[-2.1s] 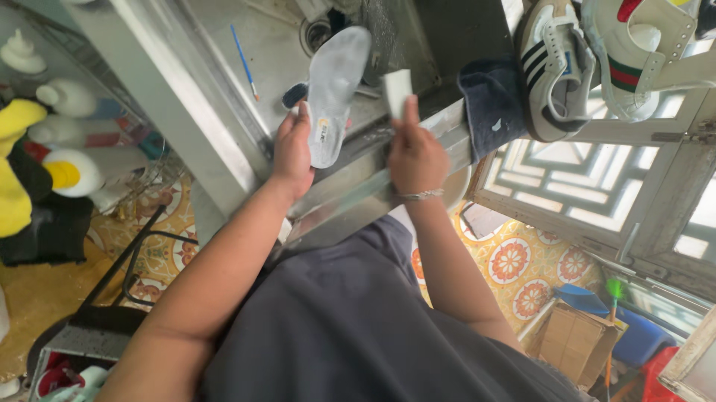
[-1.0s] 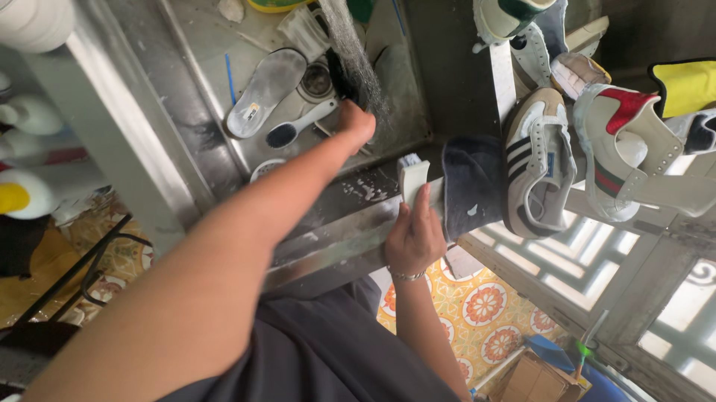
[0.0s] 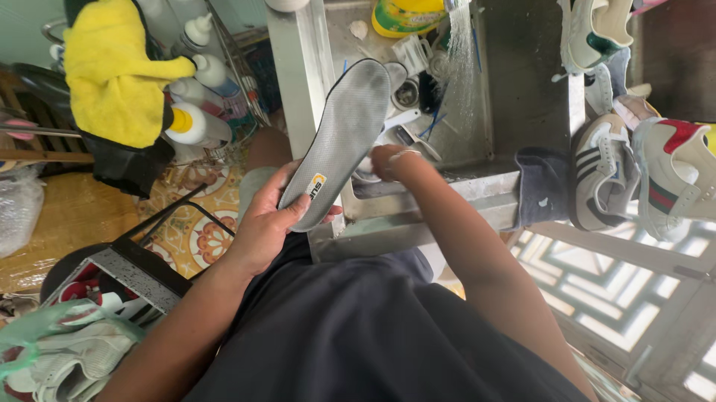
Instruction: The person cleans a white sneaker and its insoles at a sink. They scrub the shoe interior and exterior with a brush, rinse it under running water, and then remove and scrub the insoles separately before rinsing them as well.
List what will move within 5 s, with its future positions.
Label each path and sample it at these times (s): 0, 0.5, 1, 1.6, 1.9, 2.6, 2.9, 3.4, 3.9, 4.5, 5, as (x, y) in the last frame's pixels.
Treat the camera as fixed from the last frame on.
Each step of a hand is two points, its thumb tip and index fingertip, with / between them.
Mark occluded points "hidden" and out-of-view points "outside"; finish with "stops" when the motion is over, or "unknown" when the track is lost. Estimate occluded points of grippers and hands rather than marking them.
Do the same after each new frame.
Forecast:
grey insole with dark underside: (339, 140) (438, 194) (440, 192) (440, 191) (441, 189) (439, 187) (439, 187) (446, 184) (447, 184) (450, 185) (444, 187)
white scrub brush: (367, 166) (503, 189) (476, 178) (476, 172) (478, 171) (453, 179) (468, 171) (440, 184) (441, 187) (435, 198) (457, 191)
left hand: (311, 195)/(319, 164) (401, 209)/(420, 178) (424, 213)/(431, 169) (423, 213)/(425, 170) (423, 211)/(426, 168) (420, 211)/(423, 168) (421, 211)/(421, 170) (422, 214)/(423, 159) (422, 221)/(428, 164) stops
right hand: (377, 172)/(374, 167) (504, 215)/(517, 185) (472, 199)/(479, 183) (472, 196)/(474, 191) (479, 198)/(472, 195) (468, 202)/(465, 200) (470, 195)/(468, 196) (459, 203)/(461, 196) (457, 210)/(457, 191) (459, 218)/(459, 198) (471, 215)/(462, 195)

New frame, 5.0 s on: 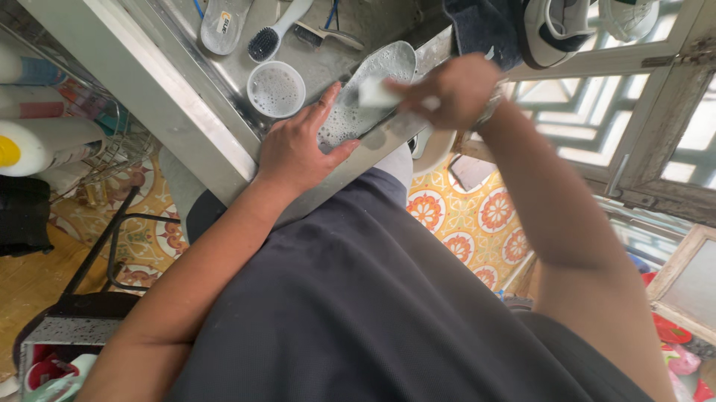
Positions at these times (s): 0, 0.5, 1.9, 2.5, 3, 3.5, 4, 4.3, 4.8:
white scrub brush: (380, 94) (362, 117) (367, 91) (360, 89) (382, 47) (394, 46) (332, 116) (328, 118) (405, 61)
left hand: (355, 145)/(335, 80) (356, 142)/(335, 77) (354, 142)/(335, 78) (354, 143)/(332, 81) (355, 142)/(334, 79) (354, 141)/(312, 74) (350, 141)/(307, 76) (351, 141)/(303, 72) (342, 128)/(321, 95)
right hand: (406, 114)/(387, 96) (394, 123)/(374, 104) (396, 110)/(379, 86) (394, 109)/(385, 93) (393, 72)/(388, 77) (392, 84)/(387, 78) (366, 129)/(357, 99) (364, 130)/(352, 102) (408, 91)/(409, 63)

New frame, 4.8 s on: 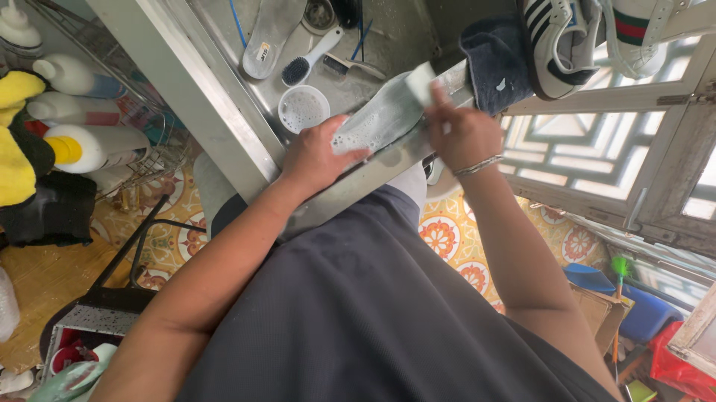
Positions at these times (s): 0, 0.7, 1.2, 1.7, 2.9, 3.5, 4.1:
grey insole with dark underside: (380, 116) (374, 89) (375, 118) (377, 113) (384, 111) (385, 108) (379, 108)
white scrub brush: (424, 88) (429, 92) (445, 67) (421, 80) (437, 84) (428, 71) (390, 108)
left hand: (363, 147)/(345, 117) (334, 67)/(299, 54) (338, 158)/(354, 125) (347, 158)/(365, 131) (343, 160)/(367, 130) stops
right hand: (426, 116)/(428, 90) (415, 141)/(418, 110) (437, 97)/(455, 67) (425, 113)/(421, 84) (437, 118)/(429, 105) (429, 106)/(423, 86) (412, 135)/(404, 115)

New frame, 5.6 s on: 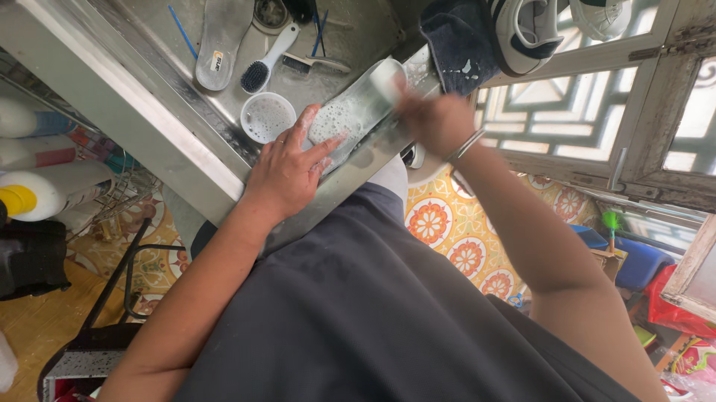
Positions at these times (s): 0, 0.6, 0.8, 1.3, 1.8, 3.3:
grey insole with dark underside: (351, 114) (353, 113) (347, 119) (306, 28) outside outside
white scrub brush: (390, 83) (403, 74) (378, 97) hidden hidden hidden
left hand: (323, 166)/(344, 136) (326, 165)/(344, 138) (329, 163)/(343, 138) (299, 81)/(288, 45) (282, 16)/(269, 1) outside
right hand: (399, 113)/(392, 82) (407, 112)/(394, 88) (403, 125)/(390, 94) outside outside outside

